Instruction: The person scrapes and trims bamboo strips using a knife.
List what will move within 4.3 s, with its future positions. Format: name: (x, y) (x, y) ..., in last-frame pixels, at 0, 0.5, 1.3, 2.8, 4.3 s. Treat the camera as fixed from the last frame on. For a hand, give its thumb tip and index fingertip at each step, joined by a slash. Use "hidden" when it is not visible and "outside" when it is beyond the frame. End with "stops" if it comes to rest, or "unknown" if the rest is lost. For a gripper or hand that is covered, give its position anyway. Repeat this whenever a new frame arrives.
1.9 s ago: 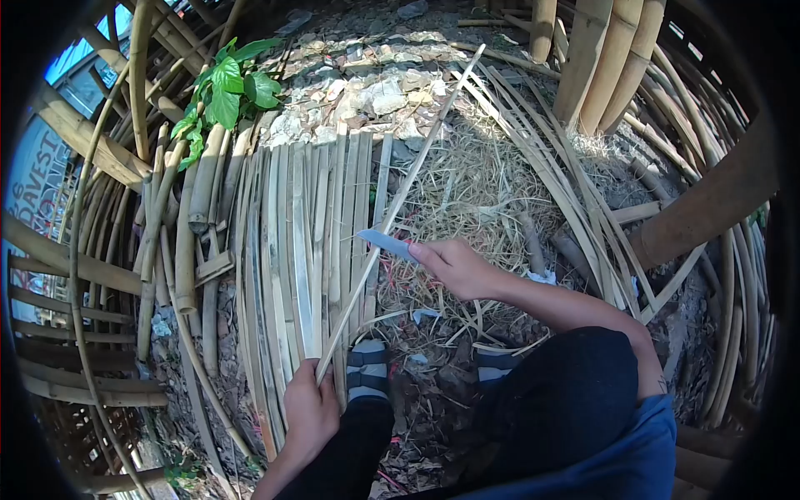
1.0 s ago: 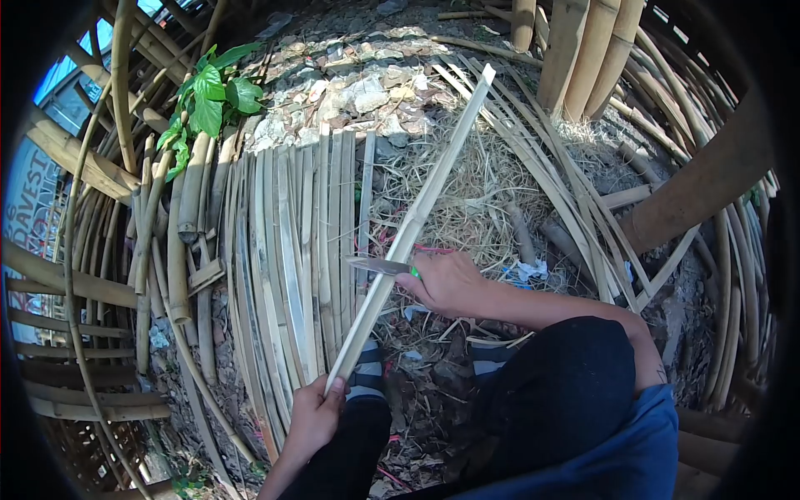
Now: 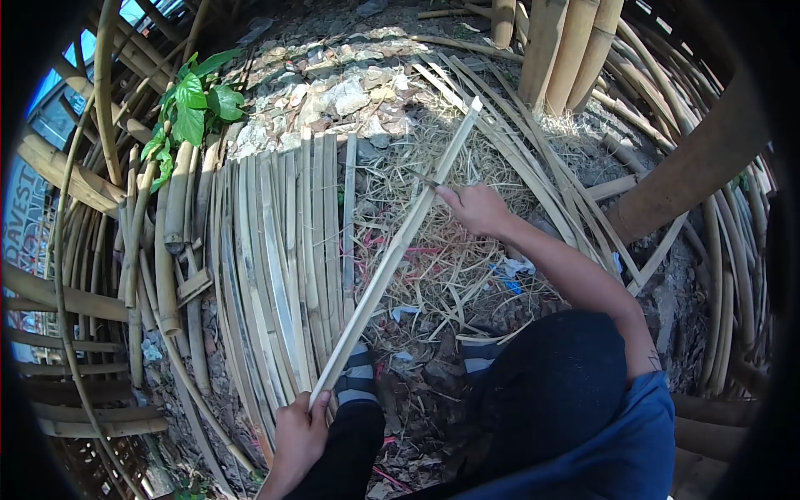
long pale bamboo strip: (396, 252) (411, 258) (385, 250) (350, 242) (367, 240)
green-handled knife: (430, 184) (492, 140) (447, 142) (356, 316) (353, 325)
left hand: (325, 394)/(318, 412) (320, 402)/(312, 422) (341, 345)/(353, 346) (326, 325)/(341, 339) (339, 342)/(345, 365)
right hand: (439, 191)/(464, 213) (495, 145)/(510, 171) (420, 159)/(422, 182) (365, 322)/(396, 302) (364, 335)/(390, 315)

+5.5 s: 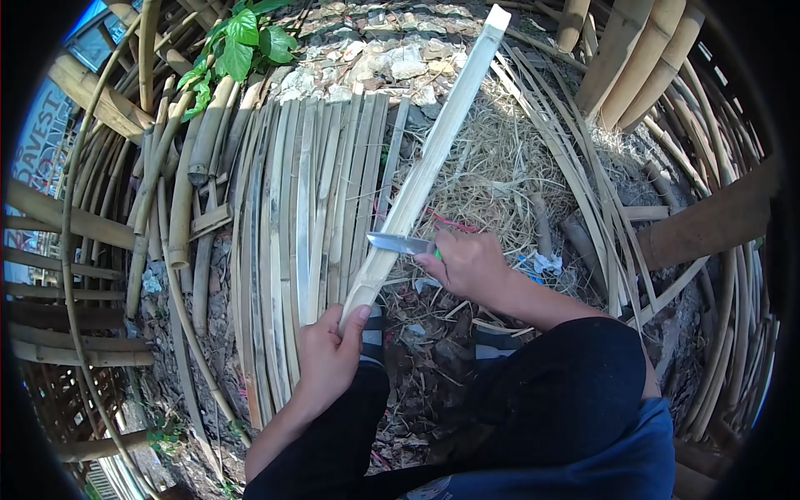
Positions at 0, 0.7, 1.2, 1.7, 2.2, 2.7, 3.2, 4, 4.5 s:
long pale bamboo strip: (419, 185) (430, 186) (444, 200) (427, 202) (432, 207) (433, 214) (430, 216) (432, 209) (439, 221)
green-handled knife: (410, 246) (385, 286) (375, 315) (376, 297) (378, 314) (385, 313) (404, 301) (367, 307) (369, 314)
left hand: (363, 310)/(359, 334) (368, 309)/(368, 330) (376, 319)/(378, 336) (369, 316)/(367, 346) (371, 322)/(374, 339) (368, 330)/(368, 347) (361, 335)/(360, 357) (362, 329)/(365, 343) (362, 341)/(356, 352)
right hand: (417, 259)/(448, 249) (396, 295)/(406, 311) (391, 313)/(415, 341) (393, 297)/(416, 326) (390, 311)/(418, 339) (403, 308)/(421, 332) (418, 295)/(435, 319) (379, 313)/(398, 342) (384, 316)/(405, 343)

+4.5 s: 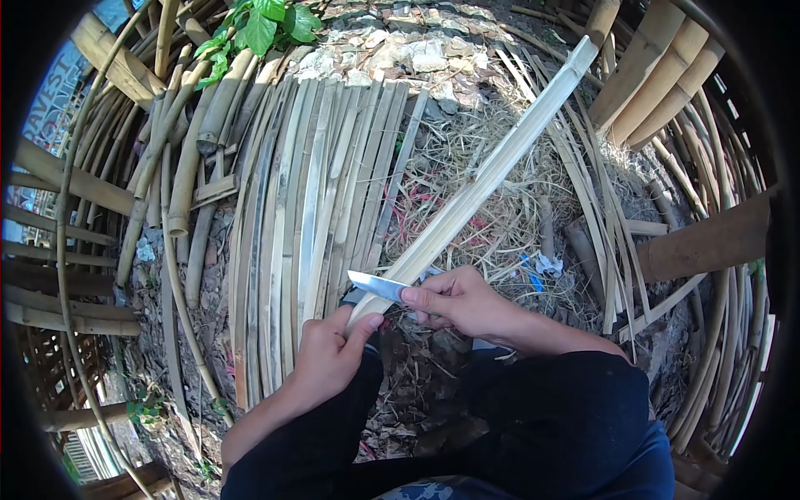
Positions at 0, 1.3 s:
green-handled knife: (386, 289) (439, 257)
left hand: (374, 318)/(365, 330) (370, 325)/(360, 349)
right hand: (402, 292)/(419, 322) (461, 260)/(463, 289)

